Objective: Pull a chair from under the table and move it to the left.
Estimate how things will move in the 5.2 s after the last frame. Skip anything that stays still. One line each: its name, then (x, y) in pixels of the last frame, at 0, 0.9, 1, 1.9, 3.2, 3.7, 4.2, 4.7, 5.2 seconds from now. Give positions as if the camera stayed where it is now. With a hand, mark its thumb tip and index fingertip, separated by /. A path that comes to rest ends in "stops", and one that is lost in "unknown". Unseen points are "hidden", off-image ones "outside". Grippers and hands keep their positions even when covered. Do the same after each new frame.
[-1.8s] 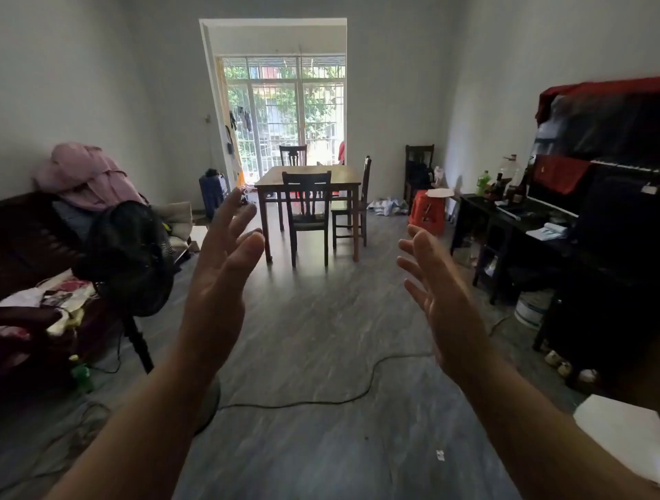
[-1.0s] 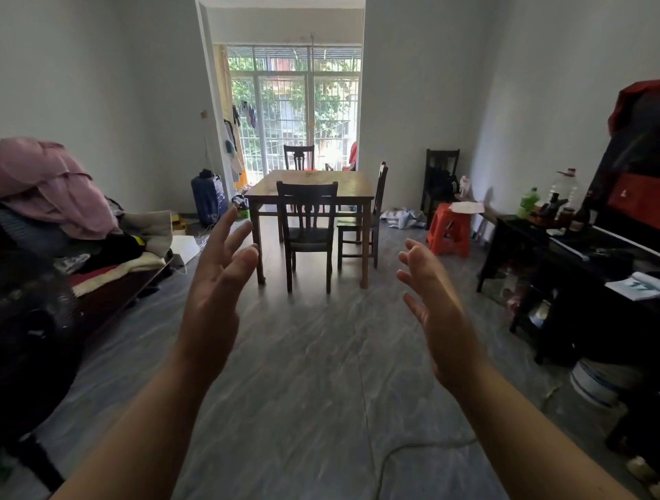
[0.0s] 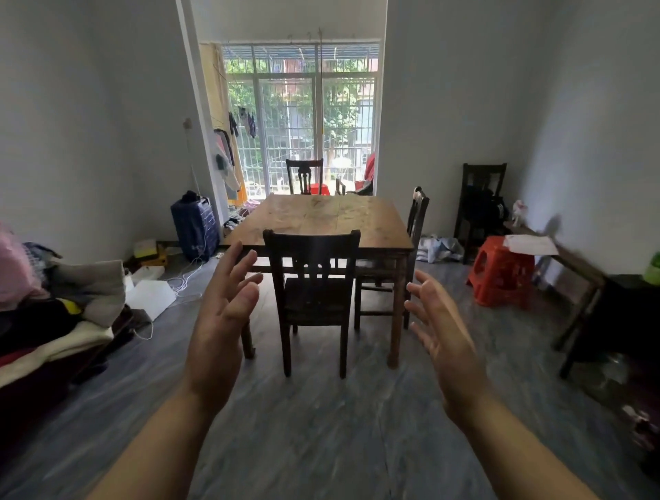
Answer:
dark wooden chair: (313, 295) (313, 295) (313, 295) (316, 306) (304, 338) (321, 369) (358, 377) (380, 377) (379, 379)
left hand: (250, 283)/(241, 238) (290, 197)/(286, 187) (293, 202)/(288, 191) (299, 248)/(301, 248) (319, 263)/(312, 262) (362, 290)/(354, 292) (413, 298)/(404, 292) (450, 298)/(441, 291) (459, 302)/(449, 295)
right hand: (430, 289)/(415, 267) (348, 203)/(351, 202) (344, 206)/(348, 204) (325, 251)/(327, 246) (337, 257)/(330, 255) (362, 271)/(354, 271) (397, 272)/(390, 273) (427, 272)/(422, 270) (433, 273)/(426, 274)

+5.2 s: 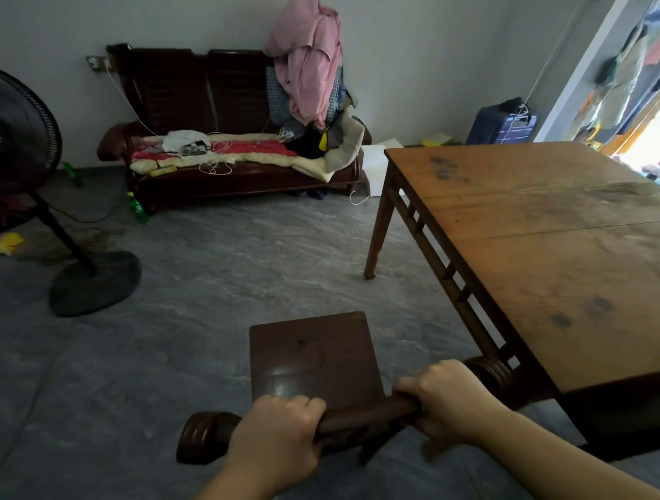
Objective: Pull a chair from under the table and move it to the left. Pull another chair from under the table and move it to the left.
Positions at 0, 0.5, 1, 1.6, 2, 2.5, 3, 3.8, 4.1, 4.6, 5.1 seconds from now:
dark wooden slat-back chair: (659, 409) (659, 409) (659, 409) (659, 409) (659, 409) (659, 409) outside (646, 464) outside outside outside
left hand: (307, 480)/(307, 444) (324, 436)/(312, 416) (346, 441)/(324, 398) outside outside outside outside outside outside outside outside
right hand: (406, 415)/(400, 398) (401, 416)/(398, 396) (408, 460)/(386, 361) outside outside outside outside outside outside outside outside

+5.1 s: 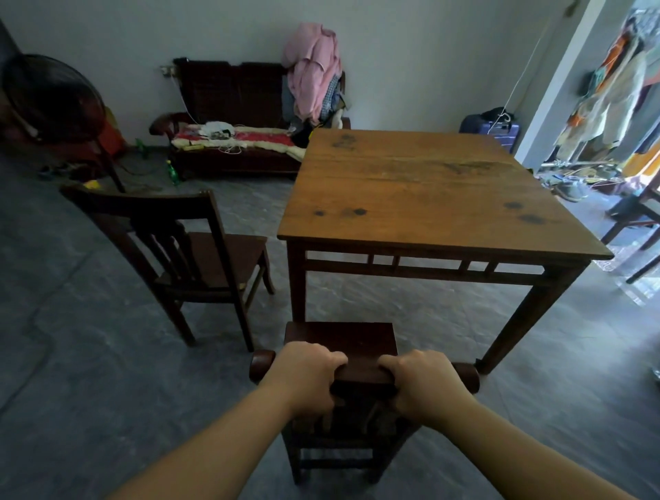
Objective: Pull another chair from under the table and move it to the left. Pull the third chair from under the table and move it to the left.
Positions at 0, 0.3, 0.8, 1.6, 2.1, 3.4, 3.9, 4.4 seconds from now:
dark wooden chair: (191, 268) (191, 268) (191, 268) (191, 268) (191, 268) (203, 268) (204, 281) (156, 292)
dark wooden slat-back chair: (351, 407) (353, 404) (352, 410) (340, 409) (339, 381) stops
left hand: (342, 391)/(336, 374) (344, 392)/(339, 373) (343, 398)/(335, 377) (335, 374)/(320, 325) (171, 287)/(169, 258) (118, 209)/(123, 182) (110, 210)/(103, 203) (21, 227)/(11, 217)
right hand: (388, 386)/(380, 372) (387, 388)/(379, 373) (382, 395)/(379, 376) (341, 407)/(350, 334) (180, 298)/(212, 247) (158, 215)/(172, 185) (163, 222)/(172, 217) (81, 231)/(92, 223)

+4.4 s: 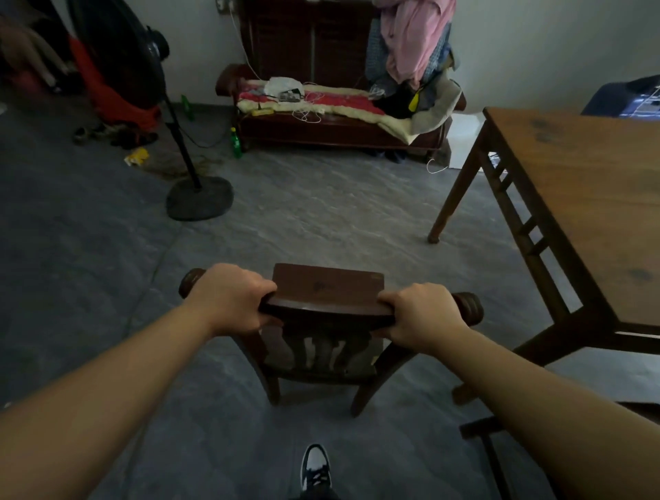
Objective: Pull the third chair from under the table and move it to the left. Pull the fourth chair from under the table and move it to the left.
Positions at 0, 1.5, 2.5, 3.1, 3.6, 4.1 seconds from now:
dark wooden chair: (325, 338) (244, 386) stops
dark wooden slat-back chair: (562, 469) (562, 469) (562, 469) (562, 469) (562, 469) (616, 498)
left hand: (273, 325)/(256, 307) (159, 430)/(200, 346) outside/(656, 466) outside outside outside
right hand: (369, 332)/(376, 314) (219, 457)/(240, 343) outside outside outside outside

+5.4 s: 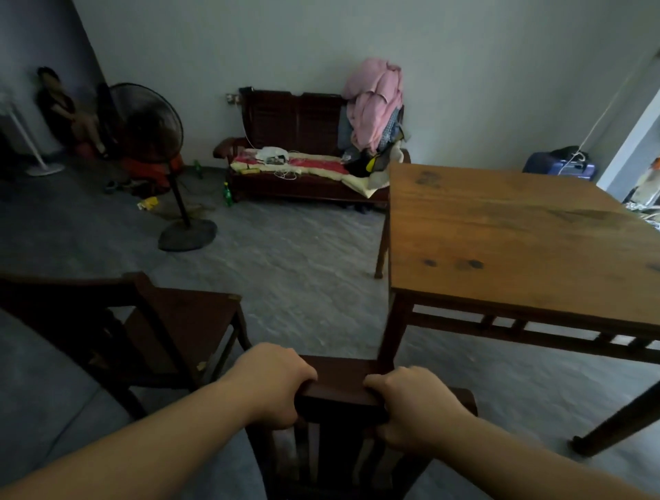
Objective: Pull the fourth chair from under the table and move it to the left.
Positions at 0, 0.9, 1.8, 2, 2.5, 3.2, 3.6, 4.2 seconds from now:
dark wooden slat-back chair: (340, 433) (305, 371) (282, 365) (286, 364) (289, 364) (281, 362) stops
left hand: (294, 409)/(298, 391) (272, 316)/(271, 298) (224, 299)/(227, 285) (217, 293)/(230, 275) (214, 287)/(229, 273) (196, 291)/(209, 262) (136, 301)/(134, 281) (140, 297)/(132, 286)
right hand: (364, 420)/(356, 395) (310, 321)/(310, 303) (261, 303)/(262, 288) (256, 301)/(257, 287) (257, 300)/(258, 286) (239, 304)/(245, 286) (185, 297)/(203, 284) (190, 288)/(205, 277)

